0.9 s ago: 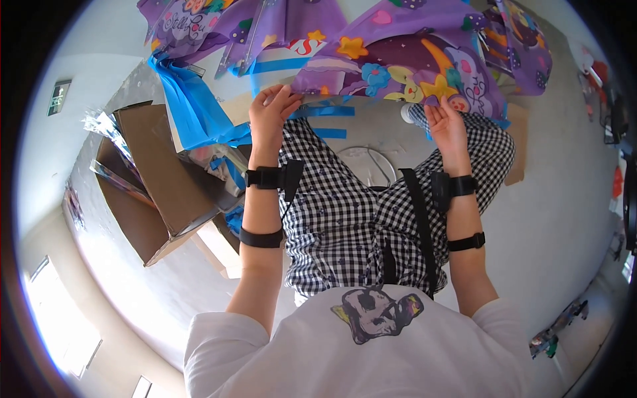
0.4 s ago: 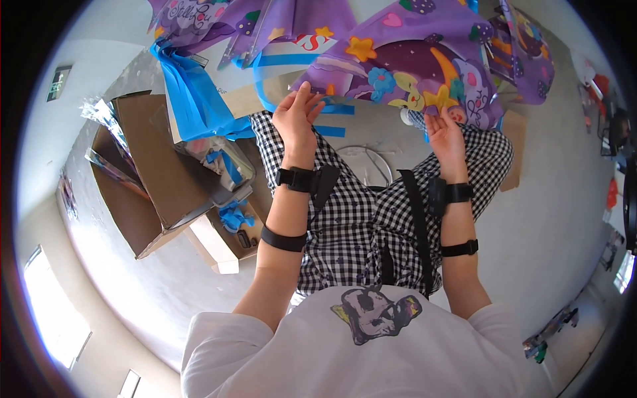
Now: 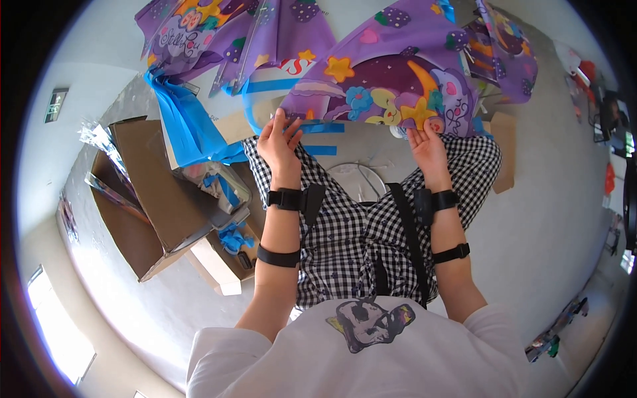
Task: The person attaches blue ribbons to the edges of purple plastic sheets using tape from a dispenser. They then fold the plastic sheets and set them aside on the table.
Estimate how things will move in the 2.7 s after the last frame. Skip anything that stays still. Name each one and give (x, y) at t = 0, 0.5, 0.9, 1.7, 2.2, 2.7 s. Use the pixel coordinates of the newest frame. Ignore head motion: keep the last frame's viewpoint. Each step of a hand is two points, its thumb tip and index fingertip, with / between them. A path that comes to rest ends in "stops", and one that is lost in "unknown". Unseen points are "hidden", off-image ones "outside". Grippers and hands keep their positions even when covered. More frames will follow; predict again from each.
purple cartoon-printed plastic sheet: (396, 73) (413, 55) outside (350, 20) (347, 35) (349, 39)
left hand: (279, 111)/(283, 115) (263, 84)/(269, 84) (141, 46)/(166, 26) (229, 101)/(235, 104) (342, 101)/(335, 71) (350, 97)/(339, 71)
right hand: (428, 121)/(420, 116) (449, 109)/(445, 104) (529, 30)/(518, 20) (396, 68)/(392, 68) (382, 82)/(378, 87) (465, 84)/(464, 84)

